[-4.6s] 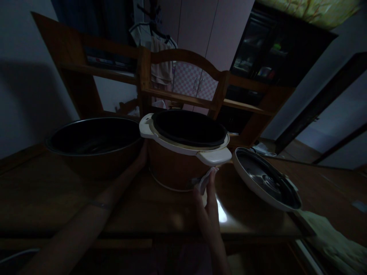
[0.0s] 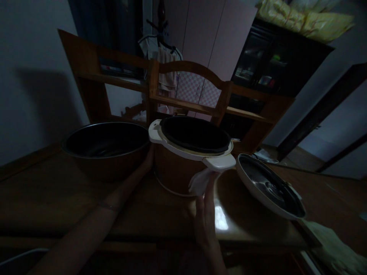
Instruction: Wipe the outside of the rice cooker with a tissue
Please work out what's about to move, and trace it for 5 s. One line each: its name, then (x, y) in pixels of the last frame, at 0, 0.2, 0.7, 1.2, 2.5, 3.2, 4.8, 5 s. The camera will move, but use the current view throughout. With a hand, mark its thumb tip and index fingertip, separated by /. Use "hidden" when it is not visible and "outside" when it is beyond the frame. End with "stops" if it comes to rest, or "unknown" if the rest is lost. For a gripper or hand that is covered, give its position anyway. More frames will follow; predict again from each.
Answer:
white tissue: (201, 182) (192, 180) (179, 175) (170, 177) (167, 175) (180, 192) (182, 164) (179, 166)
right hand: (199, 195)/(214, 177) (184, 199)/(200, 178) (167, 199)/(175, 172) (174, 199)/(164, 182) (177, 191)/(164, 181) (181, 207)/(174, 203) (186, 184)/(172, 173) (184, 185)/(171, 175)

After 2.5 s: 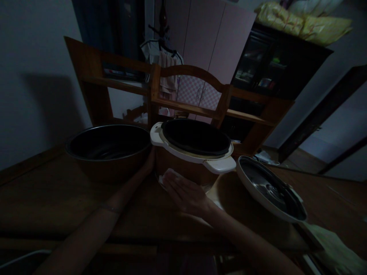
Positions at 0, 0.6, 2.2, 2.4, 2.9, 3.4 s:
white tissue: (168, 177) (180, 194) (184, 166) (180, 169) (174, 175) (174, 181)
right hand: (178, 194)/(165, 183) (182, 209)/(174, 205) (187, 187)/(174, 175) (185, 187)/(172, 178) (177, 192)/(165, 184) (175, 204)/(167, 193)

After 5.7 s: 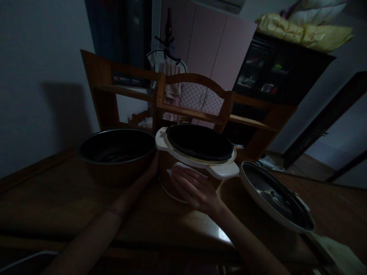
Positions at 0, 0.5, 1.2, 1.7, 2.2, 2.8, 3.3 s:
white tissue: (181, 167) (175, 181) (183, 191) (196, 188) (211, 185) (200, 187) (196, 183)
right hand: (183, 188)/(172, 178) (175, 200)/(165, 192) (187, 210)/(176, 199) (204, 205)/(193, 196) (224, 198)/(216, 187) (208, 206)/(203, 186) (207, 206)/(197, 186)

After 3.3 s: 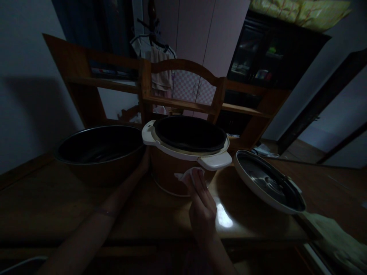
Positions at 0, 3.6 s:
white tissue: (188, 176) (181, 179)
right hand: (201, 198)/(189, 179) (196, 202)/(178, 183)

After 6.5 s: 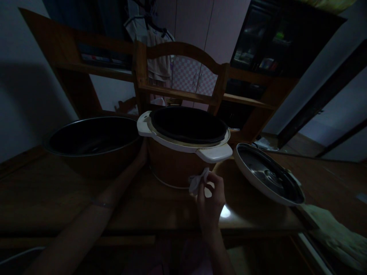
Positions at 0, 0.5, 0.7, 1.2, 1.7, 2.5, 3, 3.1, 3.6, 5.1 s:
white tissue: (198, 182) (174, 181) (163, 183) (171, 196) (193, 193) (208, 183) (201, 190) (203, 191) (219, 166) (191, 194)
right hand: (204, 181)/(206, 175) (181, 187)/(179, 179) (172, 190)/(166, 180) (182, 196)/(173, 190) (201, 192)/(195, 191) (212, 179)/(210, 179) (206, 185)/(206, 185) (209, 183)/(209, 184) (220, 169)/(218, 167) (196, 195)/(192, 191)

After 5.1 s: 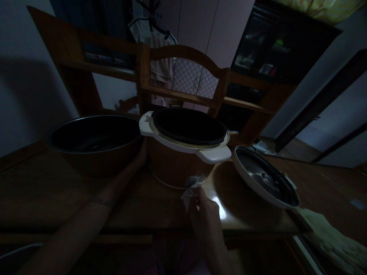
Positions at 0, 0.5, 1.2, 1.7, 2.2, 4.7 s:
white tissue: (190, 195) (219, 174) (217, 172) (214, 172) (217, 172) (229, 174)
right hand: (195, 196)/(190, 192) (224, 173)/(221, 170) (220, 167)/(217, 168) (217, 173)/(217, 165) (219, 174)/(220, 167) (232, 186)/(241, 168)

